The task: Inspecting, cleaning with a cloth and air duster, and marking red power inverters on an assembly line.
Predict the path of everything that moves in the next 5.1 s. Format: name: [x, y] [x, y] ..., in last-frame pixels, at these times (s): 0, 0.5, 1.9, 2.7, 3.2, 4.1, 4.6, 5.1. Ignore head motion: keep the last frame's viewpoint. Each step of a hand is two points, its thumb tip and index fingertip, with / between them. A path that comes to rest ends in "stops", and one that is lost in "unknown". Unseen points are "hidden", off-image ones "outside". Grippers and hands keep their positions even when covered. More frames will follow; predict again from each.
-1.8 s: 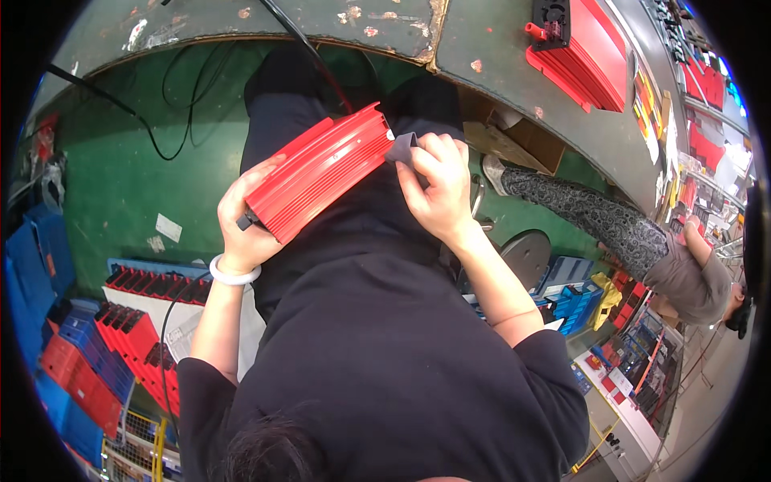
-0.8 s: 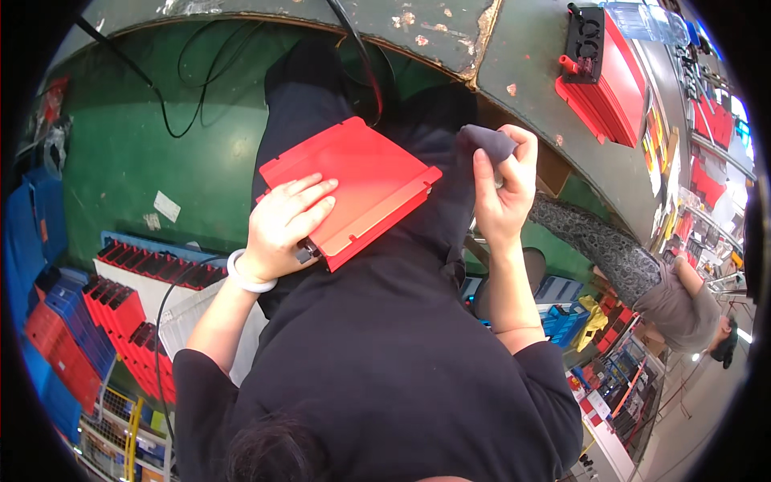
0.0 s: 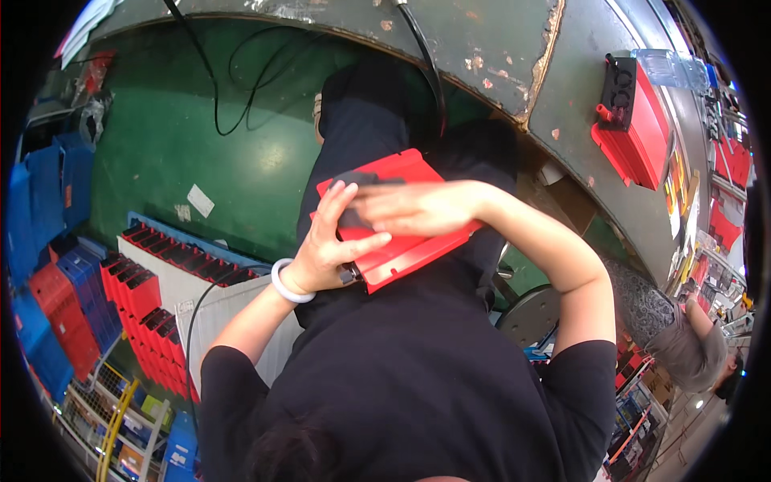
red power inverter: [395, 223] [406, 212] [249, 12] outside [202, 64] [211, 189] [211, 207] [207, 210]
dark gray cloth: [359, 196] [418, 157] [332, 175] [274, 88] outside outside stops
black air duster gun: hidden hidden outside outside outside [341, 246] [330, 213] [341, 174]
left hand: [367, 256]/[385, 238] [373, 243]/[390, 204] [149, 97]/[221, 34] [134, 92]/[207, 23] [129, 141]/[167, 86] [220, 221]/[183, 198] [217, 238]/[184, 217] [213, 245]/[180, 226]
right hand: [384, 231]/[358, 220] [436, 159]/[423, 165] [378, 191]/[375, 170] [368, 113]/[325, 95] outside [377, 264]/[372, 237] [365, 244]/[378, 224] [364, 203]/[380, 196]

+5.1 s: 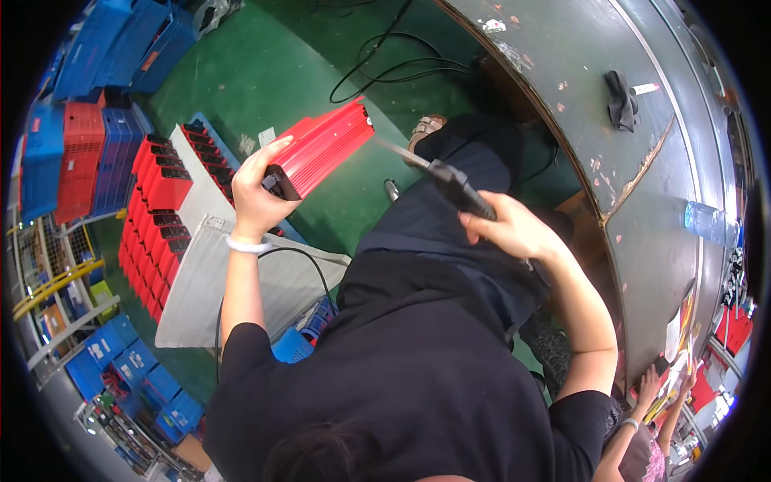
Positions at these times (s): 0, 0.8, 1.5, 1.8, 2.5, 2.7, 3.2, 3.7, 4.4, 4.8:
red power inverter: [320, 147] [304, 152] [306, 144] [323, 121] [593, 122] [683, 189] [666, 269] [670, 281] stops
black air duster gun: [458, 189] [440, 199] [424, 245] [602, 54] [574, 38] stops
white paint marker with red tip: [644, 88] [644, 88] [644, 88] [644, 88] [693, 125] [744, 272] [710, 349] [678, 340] stops
left hand: [302, 180]/[288, 143] [259, 151]/[280, 149] [257, 152]/[284, 143] [262, 129]/[296, 117] [544, 149]/[546, 62] [645, 218]/[656, 130] [646, 286]/[669, 248] [647, 297]/[674, 254] [652, 289]/[675, 256] [652, 290]/[676, 258]
right hand: [462, 221]/[472, 224] [450, 230]/[462, 220] [446, 264]/[441, 235] [583, 56]/[568, 55] [683, 130]/[689, 134] [738, 236]/[739, 229] [703, 309]/[705, 310] [666, 297]/[667, 310] stops

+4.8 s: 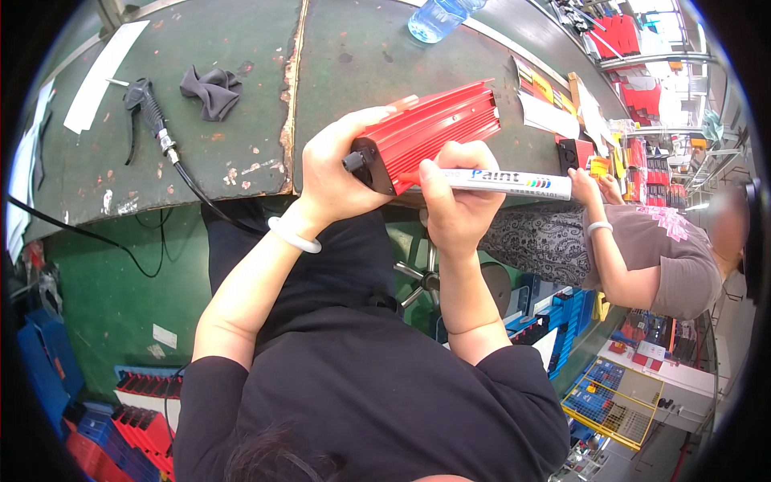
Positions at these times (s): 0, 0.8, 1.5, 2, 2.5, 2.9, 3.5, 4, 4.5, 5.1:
red power inverter: [426, 135] [426, 135] [421, 133] [414, 130] [397, 126] [393, 120] [262, 129] [300, 137] [303, 143] [305, 143]
white paint marker with red tip: [490, 181] [491, 183] [533, 161] [542, 184] [528, 187] [528, 192] [530, 103] [473, 55] stops
left hand: [412, 167]/[395, 112] [413, 169]/[394, 111] [404, 175]/[381, 113] [393, 174]/[374, 115] [376, 176]/[347, 119] [370, 170]/[341, 116] [243, 202]/[191, 146] [293, 196]/[252, 146] [304, 205]/[252, 147] [302, 206]/[249, 148]
right hand: [418, 161]/[438, 173] [418, 163]/[437, 173] [537, 152]/[517, 161] [534, 171]/[524, 169] [513, 169]/[507, 168] [505, 167]/[505, 165] [472, 64]/[469, 64] [418, 31]/[415, 44] [418, 34]/[416, 49] [423, 36]/[419, 52]

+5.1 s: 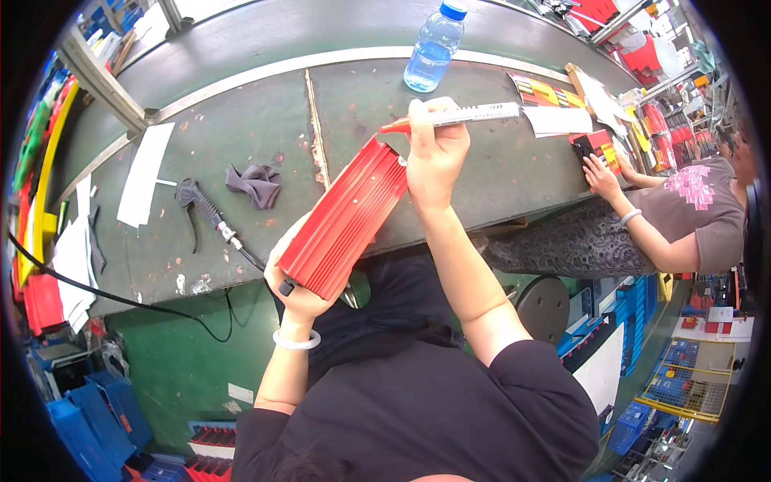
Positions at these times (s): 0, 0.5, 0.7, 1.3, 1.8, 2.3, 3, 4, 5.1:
red power inverter: [343, 218] [336, 210] [296, 191] [284, 199] [349, 197] [447, 208] [476, 200] [514, 165] [517, 141]
white paint marker with red tip: [453, 117] [471, 127] [500, 152] [494, 186] [515, 210] [508, 204] [531, 198] [598, 248] [214, 134]
left hand: [353, 270]/[298, 232] [339, 257]/[292, 220] [233, 226]/[251, 193] [244, 218]/[271, 191] [268, 201]/[299, 171] [310, 141]/[392, 160] [341, 132]/[468, 169] [488, 141]/[483, 140] [306, 289]/[313, 308]
right hand: [411, 104]/[413, 120] [450, 110]/[443, 114] [476, 131]/[471, 130] [472, 166]/[468, 157] [497, 181]/[485, 175] [482, 197]/[487, 178] [513, 190]/[495, 166] [605, 236]/[598, 220] [222, 138]/[215, 121]

